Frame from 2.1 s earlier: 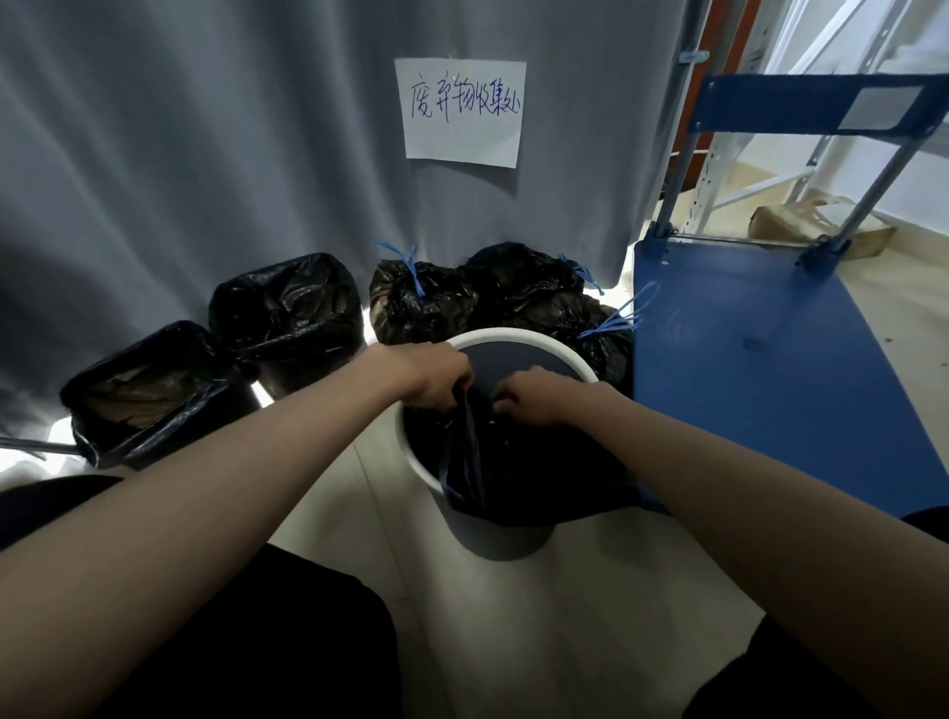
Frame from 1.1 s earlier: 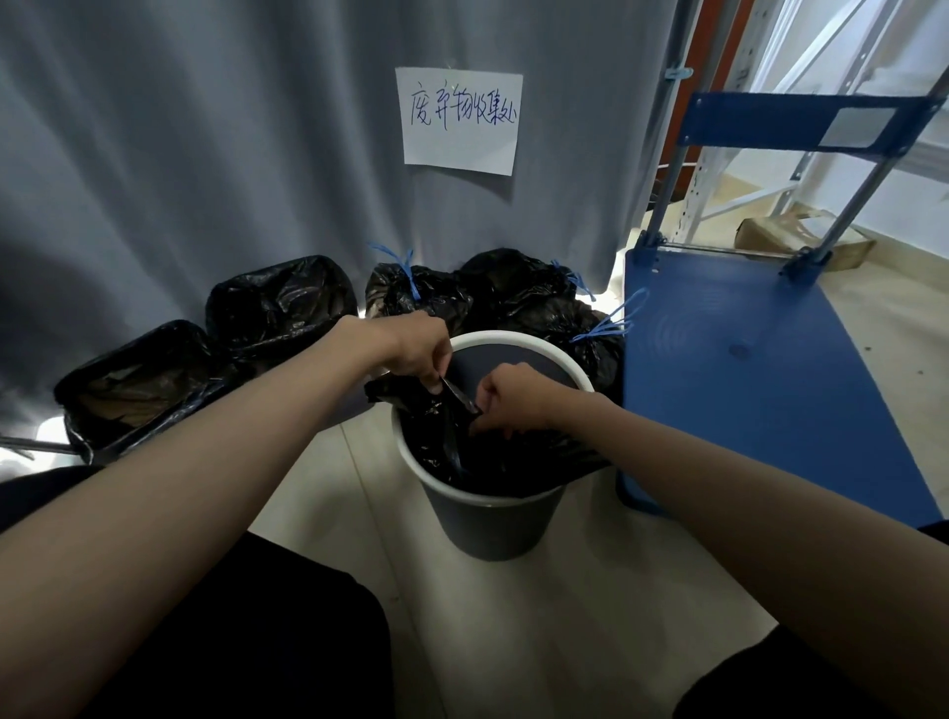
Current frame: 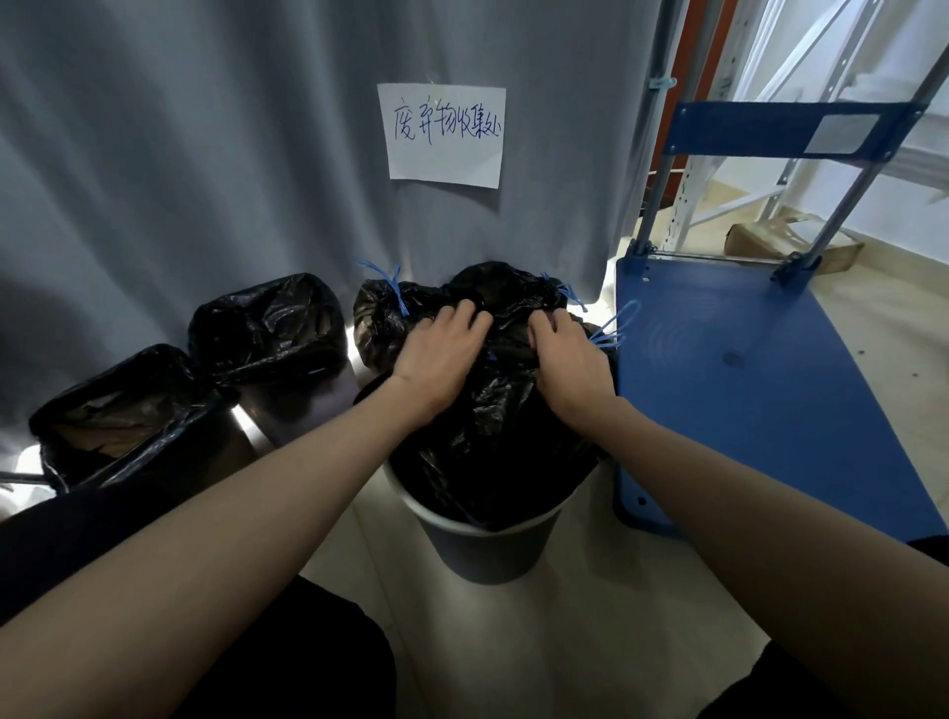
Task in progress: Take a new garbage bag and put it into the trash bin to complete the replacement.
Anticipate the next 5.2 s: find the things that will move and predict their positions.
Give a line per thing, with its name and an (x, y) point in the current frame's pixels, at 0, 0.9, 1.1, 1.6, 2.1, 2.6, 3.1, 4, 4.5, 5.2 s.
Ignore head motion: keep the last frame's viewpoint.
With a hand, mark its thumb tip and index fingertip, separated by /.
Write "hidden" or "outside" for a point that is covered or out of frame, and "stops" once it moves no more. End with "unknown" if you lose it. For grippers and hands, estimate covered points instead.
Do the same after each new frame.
black garbage bag: (492, 439) (491, 442) (488, 443) (488, 439) (485, 431) (486, 433) (486, 443) (483, 441) (481, 422) (481, 420)
left hand: (458, 353)/(478, 317) (459, 391)/(466, 349) (475, 383)/(483, 358) (458, 393)/(455, 340) (433, 409)/(413, 371) (408, 455)/(397, 412) (417, 514)/(400, 416) (399, 495)/(390, 400) (497, 501)/(483, 492) (511, 515)/(506, 514)
right hand: (551, 364)/(540, 338) (528, 390)/(526, 368) (518, 397)/(520, 348) (517, 392)/(525, 350) (531, 396)/(551, 365) (553, 445)/(570, 395) (537, 507)/(563, 405) (527, 517)/(550, 408) (527, 511)/(528, 469) (557, 494)/(563, 506)

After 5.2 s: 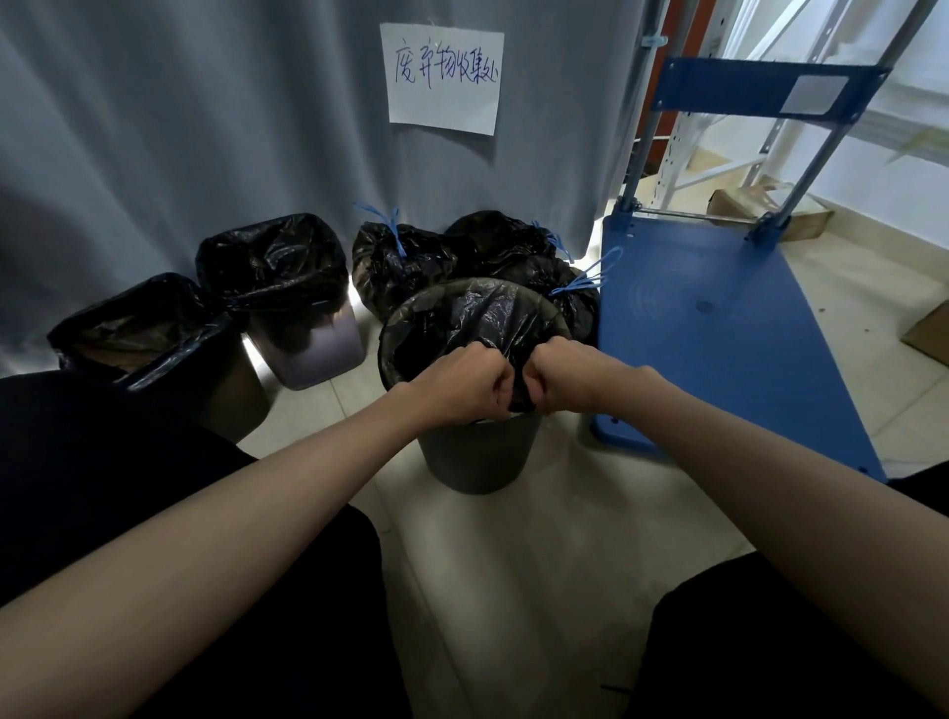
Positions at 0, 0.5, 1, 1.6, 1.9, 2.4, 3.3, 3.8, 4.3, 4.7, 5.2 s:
black garbage bag: (477, 326) (475, 336) (471, 326) (480, 341) (480, 360) (477, 347) (482, 359) (478, 350) stops
left hand: (501, 408)/(497, 405) (526, 424)/(514, 416) (525, 408)/(492, 373) (491, 389)/(475, 374) (471, 335)/(465, 322) (468, 385)/(450, 371) (453, 329)/(466, 277) (469, 367)/(442, 376) (501, 386)/(445, 405) (480, 402)/(490, 366) (476, 389)/(474, 378)
right hand: (541, 393)/(545, 398) (535, 414)/(558, 415) (519, 359)/(535, 357) (496, 380)/(508, 370) (498, 340)/(503, 331) (502, 374)/(513, 364) (519, 346)/(514, 305) (494, 375)/(527, 381) (500, 399)/(518, 413) (496, 391)/(491, 359) (487, 371)/(500, 368)

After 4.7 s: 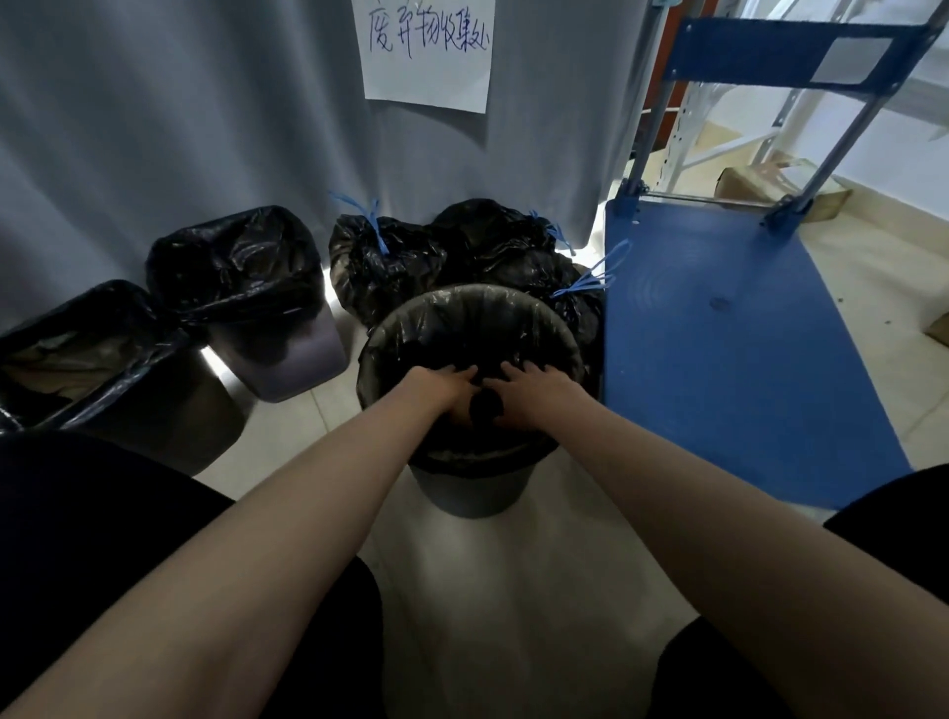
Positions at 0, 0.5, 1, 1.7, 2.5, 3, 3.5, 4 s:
black garbage bag: (474, 359) (473, 359) (475, 373) (481, 387) (477, 383) (476, 386) (343, 411) (223, 424)
round gray trash bin with white rim: (472, 486) (472, 486) (472, 486) (472, 486) (476, 491) (476, 496) (370, 521) (279, 527)
left hand: (475, 427)/(485, 382) (470, 411)/(468, 396) (490, 427)/(467, 428) (455, 391)/(431, 347) (404, 345)/(409, 291) (382, 378)/(393, 306) (246, 413)/(241, 343) (162, 427)/(113, 389)
right hand: (493, 416)/(486, 375) (483, 394)/(497, 387) (483, 424)/(504, 431) (532, 394)/(540, 363) (553, 377)/(552, 306) (558, 381)/(557, 320) (395, 379)/(405, 331) (261, 385)/(263, 346)

